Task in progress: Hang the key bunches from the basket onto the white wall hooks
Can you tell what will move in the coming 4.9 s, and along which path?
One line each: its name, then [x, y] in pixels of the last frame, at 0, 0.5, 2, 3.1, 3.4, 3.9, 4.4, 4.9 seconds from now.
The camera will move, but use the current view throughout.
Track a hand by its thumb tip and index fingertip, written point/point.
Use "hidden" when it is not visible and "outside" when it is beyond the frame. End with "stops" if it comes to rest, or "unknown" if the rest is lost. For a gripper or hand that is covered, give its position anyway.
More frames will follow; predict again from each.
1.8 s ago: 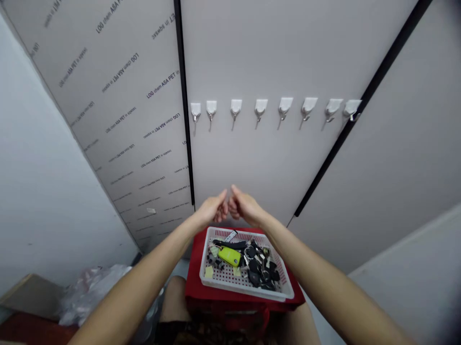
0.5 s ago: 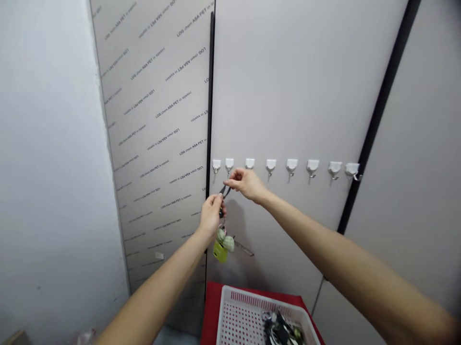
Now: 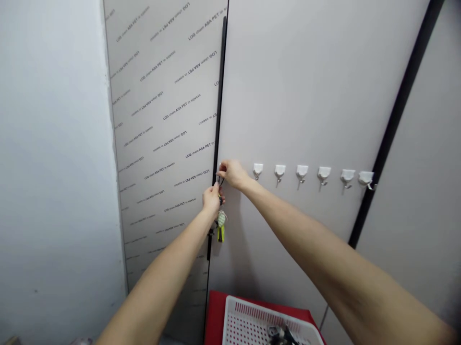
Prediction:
key bunch with wide black heads: hidden hidden [256, 328] [238, 201] [234, 184] [234, 191] stops
key bunch with silver clip: hidden hidden hidden hidden hidden hidden [276, 335] [270, 323]
left hand: [218, 182]/[221, 190] [223, 187]/[225, 195] [261, 317]/[259, 311] [242, 209]/[245, 200] [236, 193]/[236, 181] [250, 268]/[251, 253] [270, 341]/[273, 324] [268, 308]/[271, 311]
right hand: [218, 174]/[220, 173] [223, 172]/[223, 174] [291, 334]/[278, 325] [242, 194]/[241, 196] [240, 176]/[235, 175] [263, 249]/[257, 248] [284, 344]/[280, 339] [277, 324]/[273, 329]

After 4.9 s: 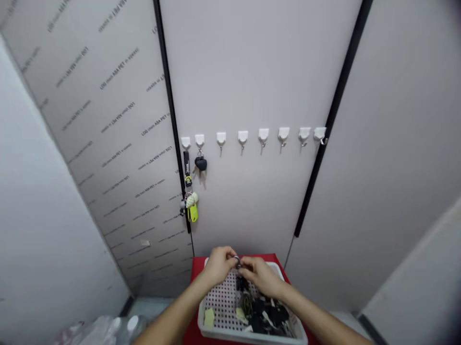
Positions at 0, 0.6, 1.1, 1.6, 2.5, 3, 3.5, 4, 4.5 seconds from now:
key bunch with silver clip: [239, 270] [222, 176] [221, 172] stops
key bunch with wheel charm: [247, 305] [247, 305] [247, 305] [247, 305] [236, 264] [229, 247] [222, 239] [231, 188] [245, 158]
left hand: [236, 260]/[238, 262] [221, 182]/[218, 174] [218, 181]/[217, 171] [241, 295]/[245, 280] [234, 262]/[232, 259] [234, 246]/[230, 244] [223, 233]/[220, 232] [224, 190]/[222, 181] [241, 178]/[240, 168]
right hand: [242, 270]/[239, 274] [219, 164]/[217, 169] [219, 159]/[217, 164] unknown

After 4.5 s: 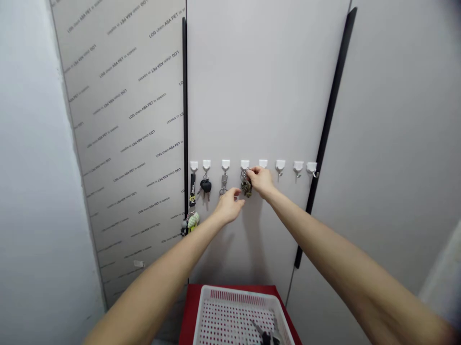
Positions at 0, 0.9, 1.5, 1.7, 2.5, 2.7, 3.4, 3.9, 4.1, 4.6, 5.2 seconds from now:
key bunch with wheel charm: [246, 184] [243, 195] stops
key bunch with black oval fob: hidden hidden hidden hidden [243, 286] [245, 290] [261, 214] [259, 182] [262, 187] stops
left hand: [243, 203]/[242, 193] outside/[256, 344] [249, 344]/outside outside [242, 279]/[237, 280] [245, 282]/[242, 281] [259, 227]/[262, 215] [265, 208]/[263, 195] [263, 211]/[259, 197] [255, 300]/[256, 285] outside/[257, 341]
right hand: [248, 171]/[246, 175] outside/[260, 339] [263, 325]/[252, 318] [264, 330]/[251, 327] [248, 293]/[242, 279] [249, 285]/[245, 277] [265, 206]/[266, 209] [266, 173]/[266, 175] [267, 176]/[265, 176] [268, 304]/[263, 301] [269, 332]/[262, 335]

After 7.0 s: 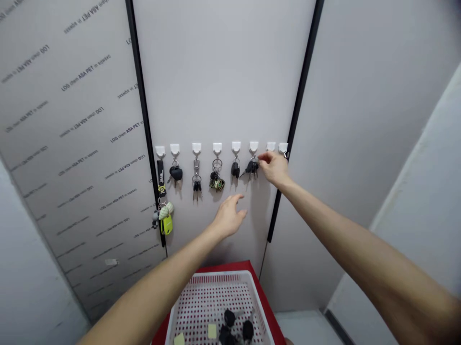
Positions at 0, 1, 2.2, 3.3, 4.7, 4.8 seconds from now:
small bunch of black keys: [229, 318] [224, 282] [273, 167] [268, 167] stops
bunch of black and silver keys: [242, 334] [242, 334] [242, 334] [245, 326] [266, 222] [279, 198]
left hand: [244, 212]/[244, 198] [224, 279]/[225, 272] [275, 204]/[271, 188] outside/[243, 332] [251, 246]/[251, 243] [251, 248]/[251, 245]
right hand: [262, 162]/[257, 160] [229, 295]/[225, 285] [273, 161]/[272, 163] unknown

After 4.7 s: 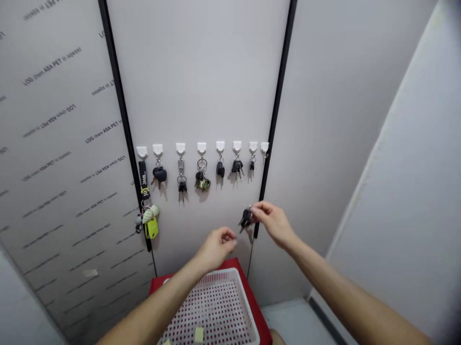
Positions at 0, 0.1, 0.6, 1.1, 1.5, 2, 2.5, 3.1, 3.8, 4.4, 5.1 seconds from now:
lanyard keychain with neon green fob: [148, 210] [148, 210] [148, 210] [148, 210] [148, 210] [148, 210] [151, 213] [148, 209] [172, 272] [194, 299] [194, 299]
key bunch with wide black heads: [159, 174] [159, 174] [159, 174] [159, 174] [159, 174] [159, 174] [159, 174] [159, 174] [159, 174] [159, 174] [157, 160]
key bunch with silver clip: [182, 180] [182, 180] [182, 180] [182, 180] [182, 180] [182, 180] [182, 180] [182, 180] [182, 180] [182, 180] [184, 161]
key bunch with wheel charm: [202, 179] [202, 179] [202, 179] [202, 179] [202, 179] [202, 179] [202, 179] [199, 179] [207, 259] hidden hidden
bunch of black and silver keys: [246, 218] [258, 195] [263, 166] [263, 172] stops
left hand: [235, 243]/[235, 240] [235, 245]/[235, 242] [225, 246]/[225, 244] [203, 239]/[201, 227] [186, 198]/[156, 165] [174, 205]/[150, 174] [155, 189]/[143, 172] [143, 181]/[141, 186] [170, 228]/[168, 235] [172, 252]/[169, 237] [157, 160]/[160, 165]
right hand: [250, 210]/[250, 213] [262, 186]/[261, 189] [267, 156]/[270, 158] [247, 200]/[243, 195] [206, 197]/[224, 162] [189, 203]/[202, 168] [202, 187]/[208, 176] [200, 169]/[200, 173] [201, 239]/[205, 246] [195, 237]/[190, 237] [177, 151]/[176, 159]

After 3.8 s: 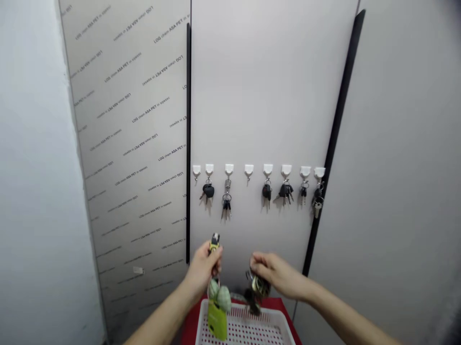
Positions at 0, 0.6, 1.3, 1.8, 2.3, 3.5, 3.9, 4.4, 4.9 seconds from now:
lanyard keychain with neon green fob: [217, 292] [234, 333] stops
key bunch with wide black heads: [208, 192] [208, 192] [210, 178] [232, 240] hidden hidden hidden hidden hidden
key bunch with silver clip: [227, 198] [227, 198] [235, 181] [255, 250] hidden [278, 336] stops
key bunch with wheel charm: [256, 289] hidden hidden hidden hidden hidden hidden hidden outside
key bunch with black oval fob: [267, 193] [267, 193] [267, 193] [267, 193] [267, 193] [283, 210] [275, 228] [264, 227] [266, 318]
bunch of several black keys: [285, 192] [285, 192] [285, 192] [285, 192] [285, 192] [291, 173] [289, 186] [302, 163] [283, 324]
left hand: [225, 246]/[221, 252] [221, 270]/[217, 254] [212, 178]/[214, 183] [238, 255]/[239, 257] [258, 335]/[263, 335] [283, 214]/[282, 217] [274, 231]/[275, 234] [264, 233]/[266, 236] [263, 322]/[269, 322]
right hand: [253, 265]/[257, 274] [244, 261]/[239, 259] [231, 172]/[229, 178] [245, 248]/[248, 257] [276, 315]/[273, 323] [298, 171]/[295, 174] [293, 180]/[293, 181] [307, 150]/[299, 150] [288, 308]/[275, 311]

